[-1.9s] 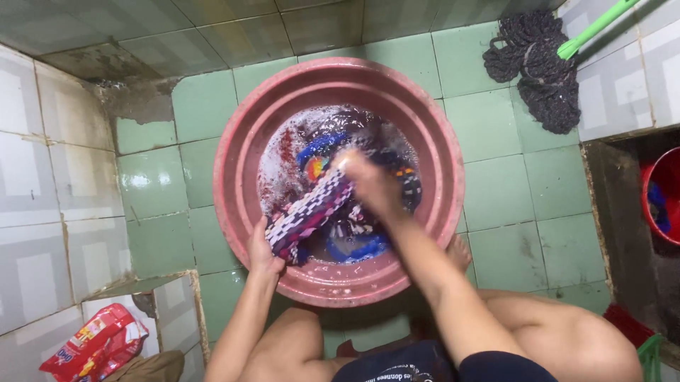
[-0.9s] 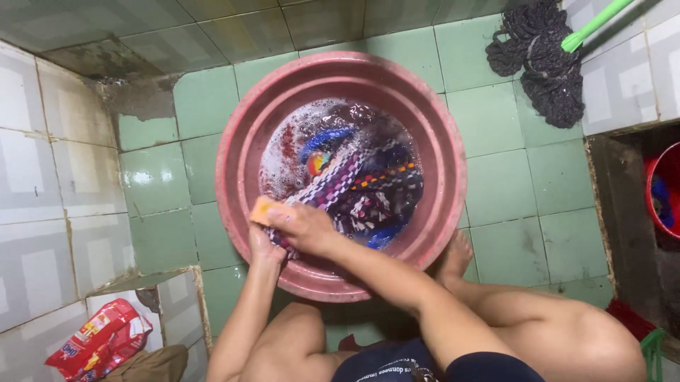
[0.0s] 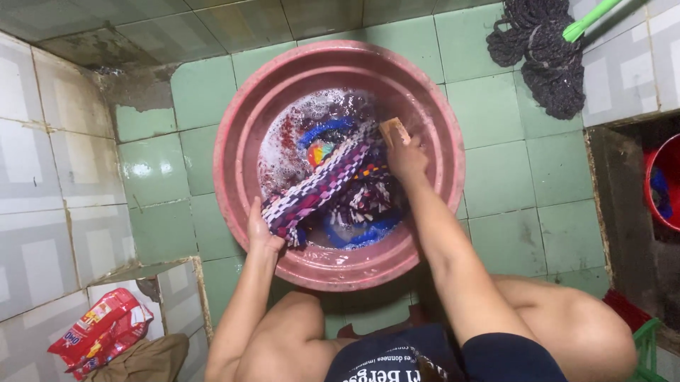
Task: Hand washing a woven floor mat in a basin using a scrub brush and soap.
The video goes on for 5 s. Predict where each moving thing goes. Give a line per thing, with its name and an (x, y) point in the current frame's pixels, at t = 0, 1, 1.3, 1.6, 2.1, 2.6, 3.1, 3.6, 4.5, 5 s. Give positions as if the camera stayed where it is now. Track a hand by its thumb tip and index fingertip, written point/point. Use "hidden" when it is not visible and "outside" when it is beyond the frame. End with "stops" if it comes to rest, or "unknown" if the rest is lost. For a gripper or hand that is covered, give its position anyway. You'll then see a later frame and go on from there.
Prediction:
multicolored woven floor mat: (338, 180) (334, 189) (328, 191) (332, 185) (341, 164) (328, 149) (335, 152) (332, 155) (320, 158) (310, 170)
orange scrub brush: (394, 134) (347, 153) (340, 142) (372, 144) (318, 174) (395, 137) (389, 148) (371, 156) (407, 127) (451, 105)
left hand: (258, 197)/(278, 194) (256, 200)/(278, 197) (254, 200)/(278, 194) (248, 202)/(277, 196) (253, 200)/(277, 197) (231, 111)/(222, 99) (321, 172)/(308, 161) (327, 174)/(308, 163) (256, 178)/(264, 173) (196, 213)/(195, 194)
right hand: (386, 140)/(385, 126) (352, 165)/(338, 152) (341, 163)/(336, 144) (374, 157)/(366, 146) (323, 190)/(314, 179) (389, 151)/(403, 142) (388, 148)/(392, 152) (375, 161)/(370, 158) (414, 128)/(397, 125) (455, 116)/(443, 104)

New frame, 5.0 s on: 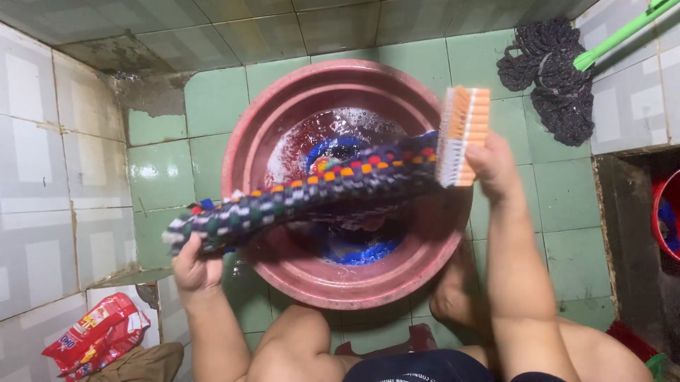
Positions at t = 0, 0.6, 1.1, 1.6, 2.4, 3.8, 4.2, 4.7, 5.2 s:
multicolored woven floor mat: (319, 193) (345, 191) (352, 189) (328, 208) (335, 213) (335, 204) (331, 211) (343, 202) (361, 199)
orange scrub brush: (463, 136) (278, 218) (300, 180) (328, 154) (339, 193) (399, 162) (344, 185) (286, 220) (330, 181)
left hand: (202, 229)/(202, 211) (267, 218)/(281, 214) (267, 213)/(286, 207) (271, 210)/(291, 207) (263, 217)/(282, 210) stops
right hand: (467, 147)/(455, 133) (293, 227)/(276, 215) (316, 189)/(302, 175) (325, 175)/(318, 162) (340, 208)/(335, 191) (389, 166)/(399, 152) (350, 188)/(343, 190) (302, 233)/(296, 212) (338, 207)/(334, 186)

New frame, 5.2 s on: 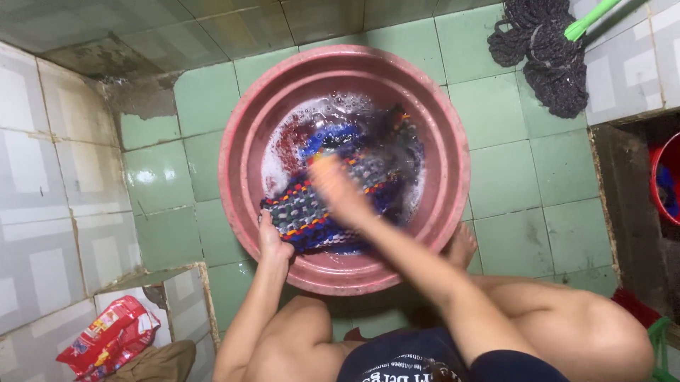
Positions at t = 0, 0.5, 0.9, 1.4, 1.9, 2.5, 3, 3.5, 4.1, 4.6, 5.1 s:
multicolored woven floor mat: (356, 186) (341, 191) (342, 190) (336, 184) (336, 206) (322, 192) (330, 183) (332, 183) (333, 186) (336, 184) (344, 194)
orange scrub brush: (324, 170) (399, 152) (392, 154) (388, 151) (459, 123) (329, 126) (385, 132) (389, 133) (377, 120) (398, 135) (363, 176)
left hand: (263, 210)/(279, 202) (278, 206)/(284, 196) (316, 225)/(309, 211) (292, 209)/(295, 203) (231, 262)/(234, 252) (261, 205)/(271, 197) (261, 205)/(275, 197) (260, 203)/(279, 194) (264, 202)/(285, 194) (261, 201)/(282, 194) (325, 223)/(332, 221)
right hand: (333, 196)/(328, 174) (391, 165)/(407, 159) (380, 167)/(398, 160) (383, 152)/(386, 150) (452, 131)/(450, 114) (327, 152)/(324, 129) (375, 150)/(369, 120) (380, 150)/(374, 129) (370, 137)/(362, 117) (396, 147)/(402, 130) (362, 182)/(348, 186)

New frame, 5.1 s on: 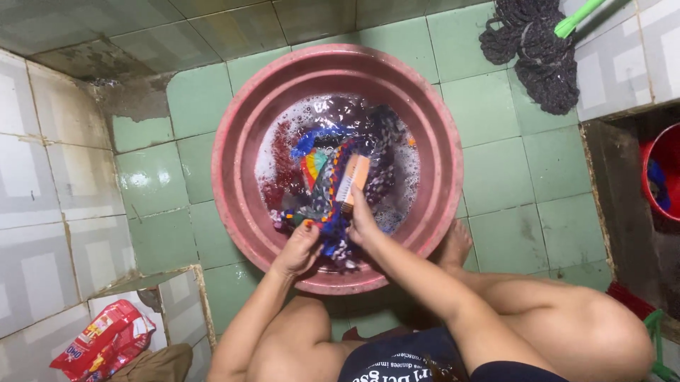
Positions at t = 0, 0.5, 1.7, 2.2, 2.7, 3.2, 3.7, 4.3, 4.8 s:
multicolored woven floor mat: (335, 196) (344, 206) (335, 186) (335, 185) (334, 192) (341, 179) stops
orange scrub brush: (354, 178) (370, 151) (371, 95) (368, 138) (332, 158) (282, 200) (269, 185) (271, 200) (385, 142)
left hand: (317, 226)/(324, 224) (308, 238)/(310, 241) (260, 200)/(282, 199) (261, 206)/(279, 202) (254, 208)/(275, 204) (254, 210)/(271, 204) (254, 209)/(275, 205) (256, 209)/(271, 204) (261, 203)/(269, 203)
right hand: (353, 184)/(339, 188) (373, 170)/(353, 173) (369, 115)/(373, 104) (361, 151)/(345, 136) (344, 179)/(325, 165) (308, 217)/(300, 200) (294, 193)/(283, 172) (302, 204)/(298, 183) (381, 158)/(399, 145)

